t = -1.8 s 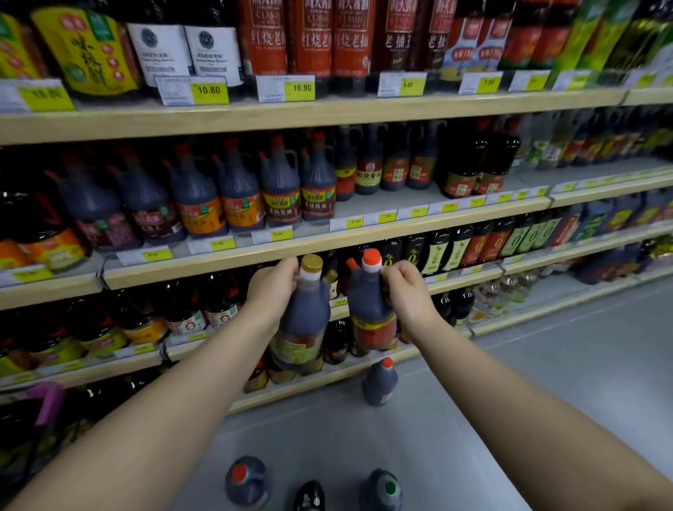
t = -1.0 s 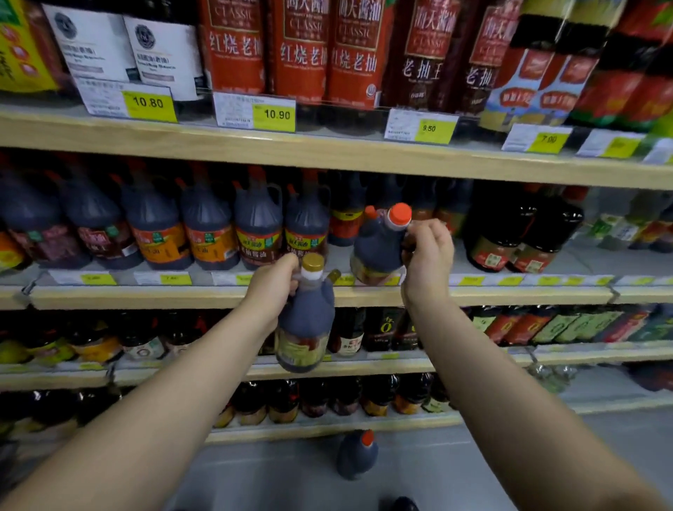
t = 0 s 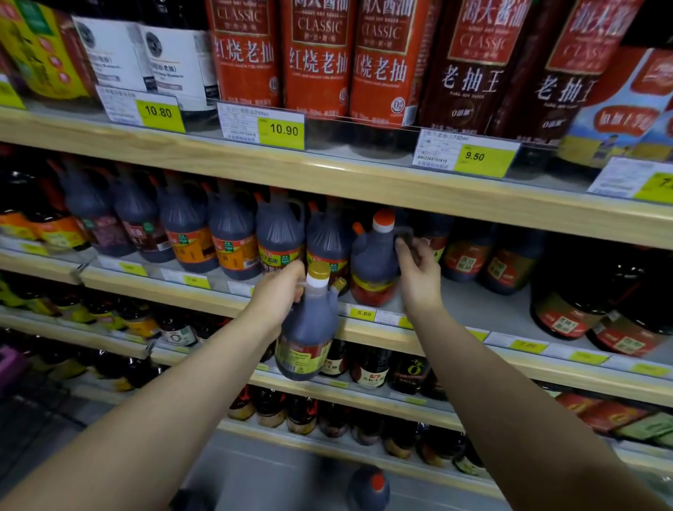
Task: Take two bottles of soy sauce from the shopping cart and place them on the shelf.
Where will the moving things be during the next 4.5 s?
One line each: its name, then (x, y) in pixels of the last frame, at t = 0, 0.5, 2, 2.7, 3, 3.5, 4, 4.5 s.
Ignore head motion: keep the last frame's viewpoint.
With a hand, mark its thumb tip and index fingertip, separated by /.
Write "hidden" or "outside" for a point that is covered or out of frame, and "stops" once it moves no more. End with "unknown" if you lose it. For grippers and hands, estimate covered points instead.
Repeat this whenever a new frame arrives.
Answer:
soy sauce jug with red cap and red-yellow label: (374, 263) (377, 262) (378, 261) (378, 261) (378, 261) (383, 248) (379, 258) (379, 258)
soy sauce jug with gold cap: (308, 325) (318, 311) (456, 273) (431, 269) stops
left hand: (301, 271)/(296, 282) (319, 261)/(317, 279) (356, 324)/(349, 290) (353, 334)/(349, 291) (368, 300)/(354, 261) (376, 300)/(392, 254) (364, 325)/(372, 270) (219, 438)/(205, 372)
right hand: (400, 242)/(400, 237) (405, 241)/(405, 238) (437, 313)/(475, 275) (408, 296)/(444, 273) (405, 293)/(452, 264) (415, 291)/(461, 263) (392, 312)/(444, 282) (256, 412)/(277, 341)

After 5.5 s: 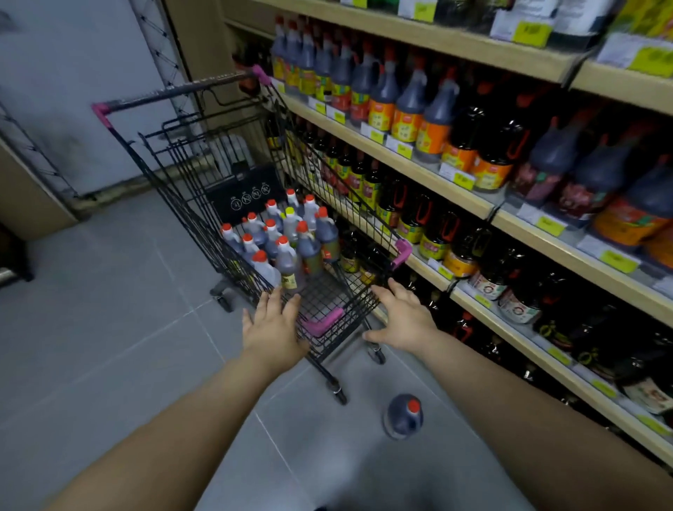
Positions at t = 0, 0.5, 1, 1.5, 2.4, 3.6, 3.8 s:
soy sauce jug with red cap and olive-red label: (327, 236) (327, 236) (327, 236) (327, 236) (331, 229) (565, 444) outside
soy sauce jug with red cap and olive-red label: (309, 251) (309, 251) (309, 251) (309, 251) (315, 239) (502, 366) (601, 468)
left hand: (309, 337)/(296, 288) (304, 277)/(292, 242) (302, 246)/(294, 225) (316, 240)/(311, 247) (304, 216)/(308, 219) (548, 318)/(536, 326) outside/(666, 440)
right hand: (362, 334)/(373, 281) (345, 278)/(344, 242) (324, 239)/(330, 220) (333, 223)/(334, 219) (325, 213)/(332, 219) (624, 442)/(629, 471) outside

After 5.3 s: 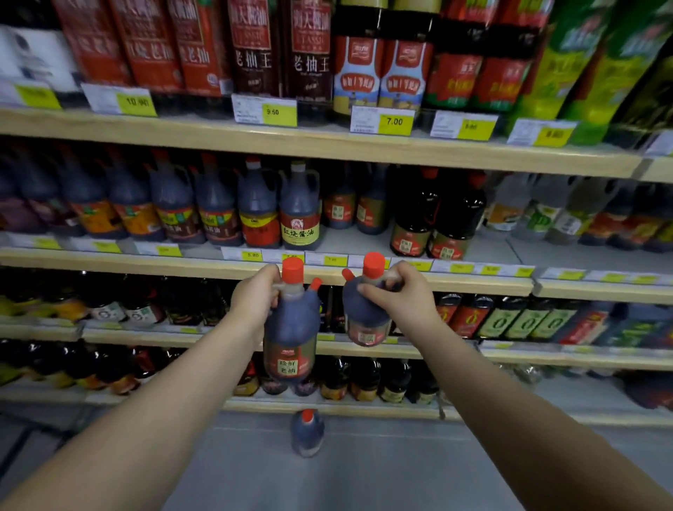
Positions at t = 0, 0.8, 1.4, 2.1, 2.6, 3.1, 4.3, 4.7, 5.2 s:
soy sauce jug with red cap and olive-red label: (367, 303) (328, 207) (338, 204) (348, 192) (348, 192) (348, 192) (348, 192) (348, 202) (342, 209)
soy sauce jug with red cap and olive-red label: (291, 325) (284, 267) (290, 261) (314, 244) (350, 250) (385, 239) (374, 227) stops
left hand: (280, 273)/(273, 290) (268, 222)/(265, 230) (278, 218)/(276, 223) (309, 194)/(325, 205) (353, 192)/(364, 203) (340, 232)/(353, 236) (348, 271)/(335, 254) (340, 240)/(326, 215) (343, 243)/(347, 208)
right hand: (360, 286)/(392, 287) (326, 213)/(346, 210) (356, 195)/(356, 196) (355, 227)/(357, 230) (320, 272)/(375, 255) (369, 265)/(406, 239) (365, 238)/(394, 225) (372, 242)/(401, 217) (373, 249)/(386, 210)

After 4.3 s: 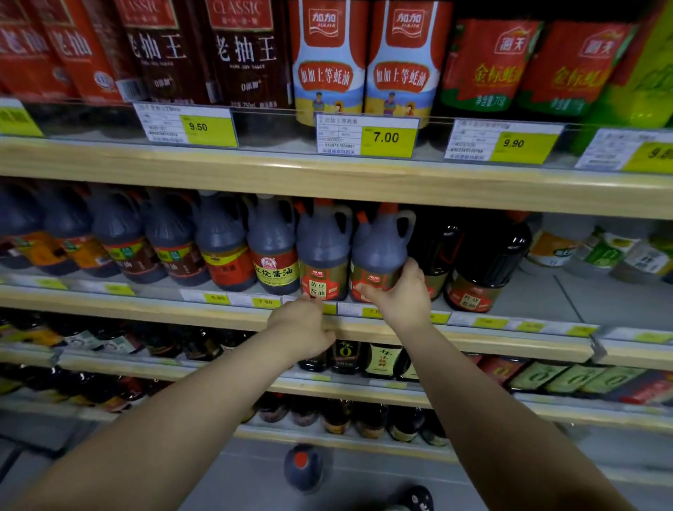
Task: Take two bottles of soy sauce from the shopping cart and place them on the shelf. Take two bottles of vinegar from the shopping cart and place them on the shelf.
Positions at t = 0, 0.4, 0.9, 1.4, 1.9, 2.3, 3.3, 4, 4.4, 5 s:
left hand: (333, 328)/(320, 299) (323, 287)/(304, 254) (330, 286)/(334, 243) (324, 318)/(324, 264) (206, 439)/(179, 381) outside outside outside outside outside
right hand: (358, 282)/(399, 262) (367, 289)/(406, 257) (370, 294)/(387, 246) (357, 305)/(381, 245) (248, 422)/(238, 342) outside/(70, 468) outside outside outside outside

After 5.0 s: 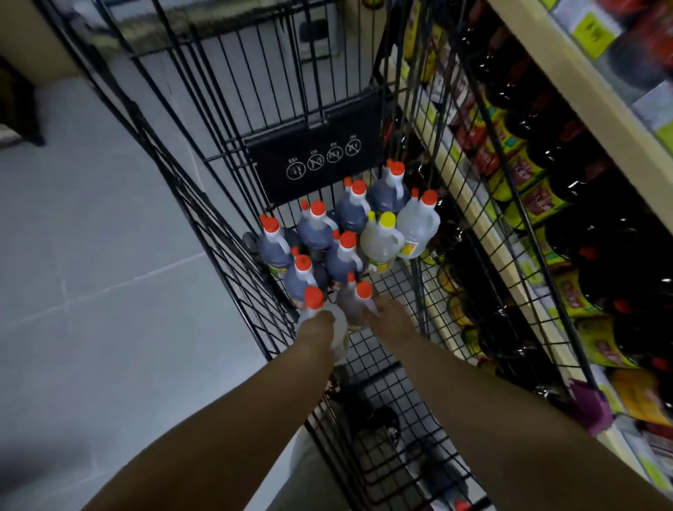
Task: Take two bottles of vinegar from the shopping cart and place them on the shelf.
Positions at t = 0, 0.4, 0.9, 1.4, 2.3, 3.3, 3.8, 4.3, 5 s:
pale amber rice vinegar jug with yellow label: (357, 303) (424, 328) outside hidden hidden hidden hidden hidden hidden
clear white vinegar jug with orange label: (323, 321) (380, 298) outside outside hidden hidden hidden hidden hidden
left hand: (329, 316)/(324, 319) (386, 271)/(387, 295) outside unknown
right hand: (358, 305)/(363, 315) (444, 317)/(442, 334) outside unknown

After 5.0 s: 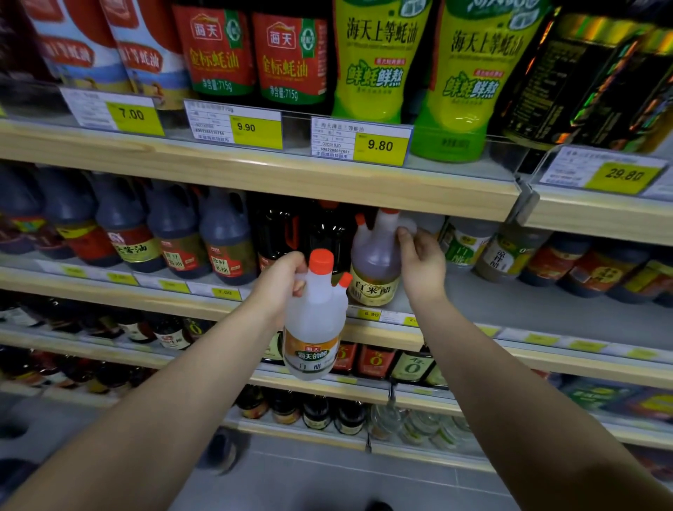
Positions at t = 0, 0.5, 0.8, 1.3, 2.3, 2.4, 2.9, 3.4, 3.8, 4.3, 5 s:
pale amber rice vinegar jug with yellow label: (376, 261) (387, 259) (387, 259) (387, 259) (387, 259) (387, 259) (392, 253) (384, 248) (379, 253) (379, 253) hidden
clear white vinegar jug with orange label: (314, 318) (337, 301) (358, 299) (395, 317) (435, 263) (435, 263) (433, 268) (431, 259) (430, 259) (430, 259) hidden
left hand: (306, 269)/(288, 277) (336, 252)/(353, 266) (360, 247)/(384, 265) (398, 277)/(417, 301) (359, 320)/(349, 300) (360, 320)/(349, 300) (373, 308)/(394, 259) (368, 300)/(396, 252) (366, 326)/(387, 274) (184, 427)/(174, 368) outside
right hand: (402, 229)/(398, 236) (398, 272)/(401, 273) (336, 341)/(380, 313) (359, 338)/(423, 321) (410, 286)/(445, 260) (409, 288)/(443, 262) (416, 296)/(473, 260) (418, 290)/(447, 249) (399, 306)/(438, 259) (227, 395)/(245, 328) outside

